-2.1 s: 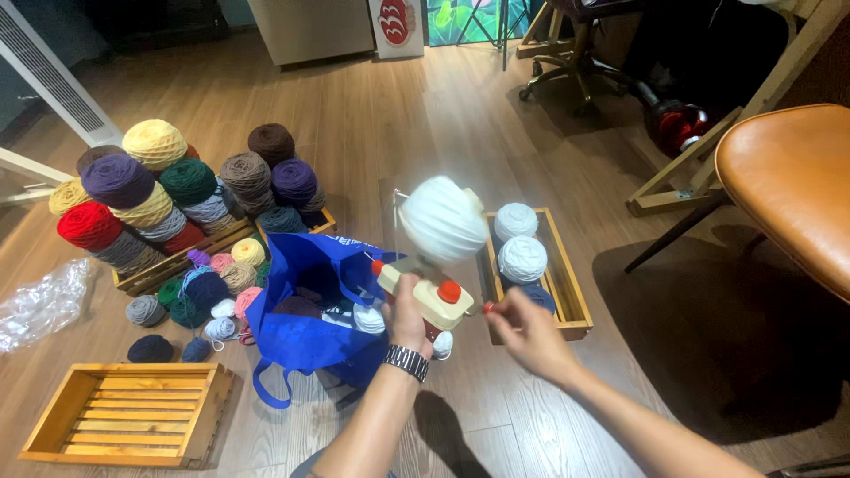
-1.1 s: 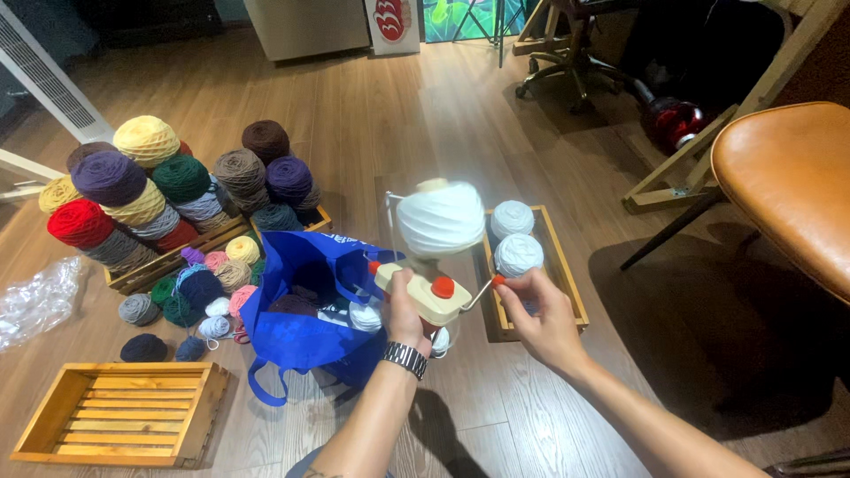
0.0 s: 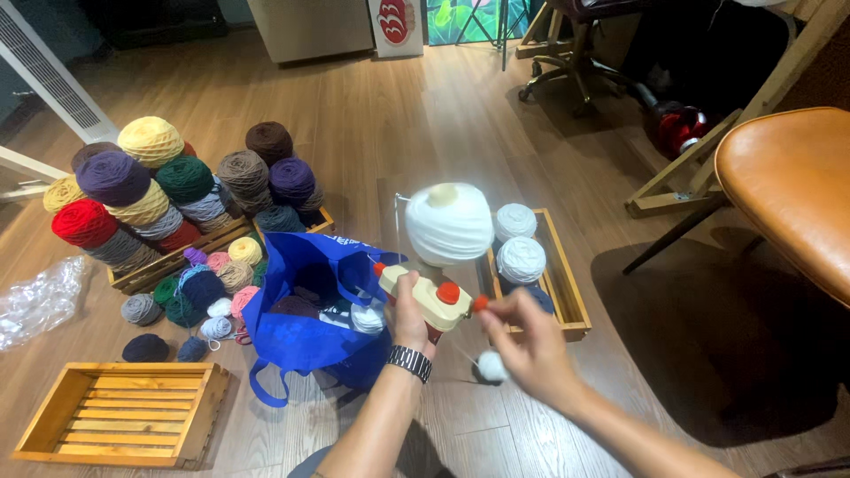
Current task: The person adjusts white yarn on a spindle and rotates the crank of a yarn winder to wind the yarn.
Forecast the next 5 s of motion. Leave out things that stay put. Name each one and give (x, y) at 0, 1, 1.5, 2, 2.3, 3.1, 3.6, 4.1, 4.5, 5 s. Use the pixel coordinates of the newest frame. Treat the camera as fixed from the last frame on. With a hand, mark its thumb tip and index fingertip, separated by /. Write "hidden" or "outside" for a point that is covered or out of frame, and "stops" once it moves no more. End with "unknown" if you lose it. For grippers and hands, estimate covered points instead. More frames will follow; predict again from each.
left hand: (415, 274)/(419, 281) (406, 275)/(416, 281) (412, 278)/(421, 284) (411, 279)/(407, 282) (413, 273)/(408, 276) (413, 275)/(410, 277) (403, 279)/(406, 285) (408, 280)/(414, 284) (396, 275)/(406, 280) (414, 278)/(409, 282)
right hand: (482, 320)/(483, 317) (449, 377)/(458, 374) (497, 304)/(500, 303) (487, 316)/(493, 315) (479, 316)/(484, 314) (499, 295)/(505, 289) (450, 367)/(467, 367) (499, 294)/(506, 296) (443, 365)/(460, 367) (502, 295)/(509, 293)

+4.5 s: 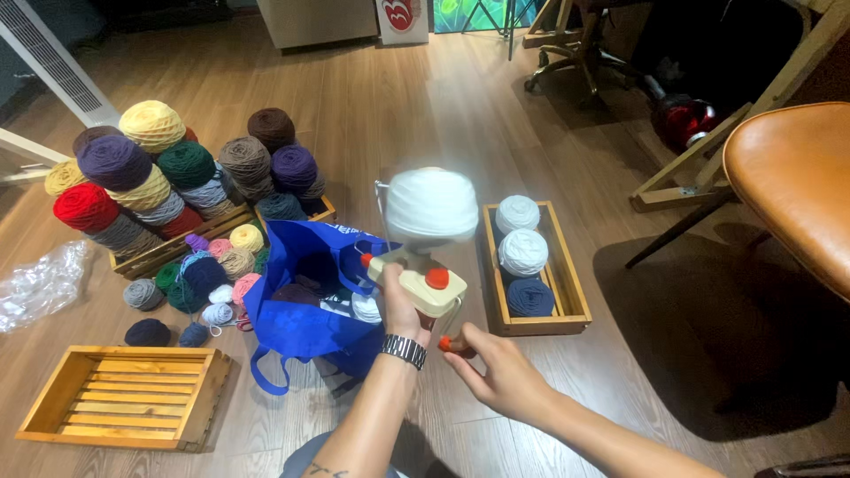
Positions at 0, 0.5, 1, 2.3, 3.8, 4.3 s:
left hand: (401, 266)/(410, 271) (418, 269)/(413, 273) (408, 267)/(407, 270) (408, 269)/(414, 270) (416, 271)/(414, 280) (405, 271)/(412, 277)
right hand: (447, 357)/(463, 359) (507, 288)/(514, 286) (473, 347)/(473, 341) (498, 292)/(505, 296) (504, 300)/(505, 292) (467, 354)/(468, 348)

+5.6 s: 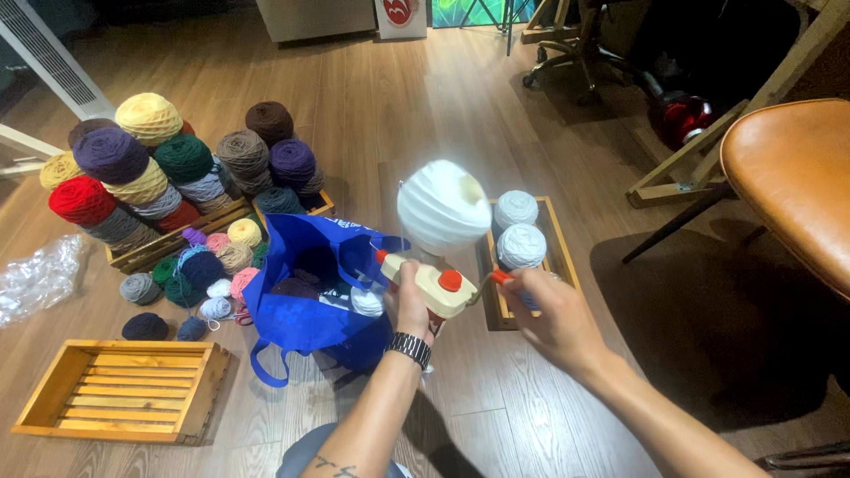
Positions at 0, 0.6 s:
left hand: (427, 254)/(424, 268) (409, 262)/(412, 270)
right hand: (503, 293)/(506, 295) (456, 352)/(469, 351)

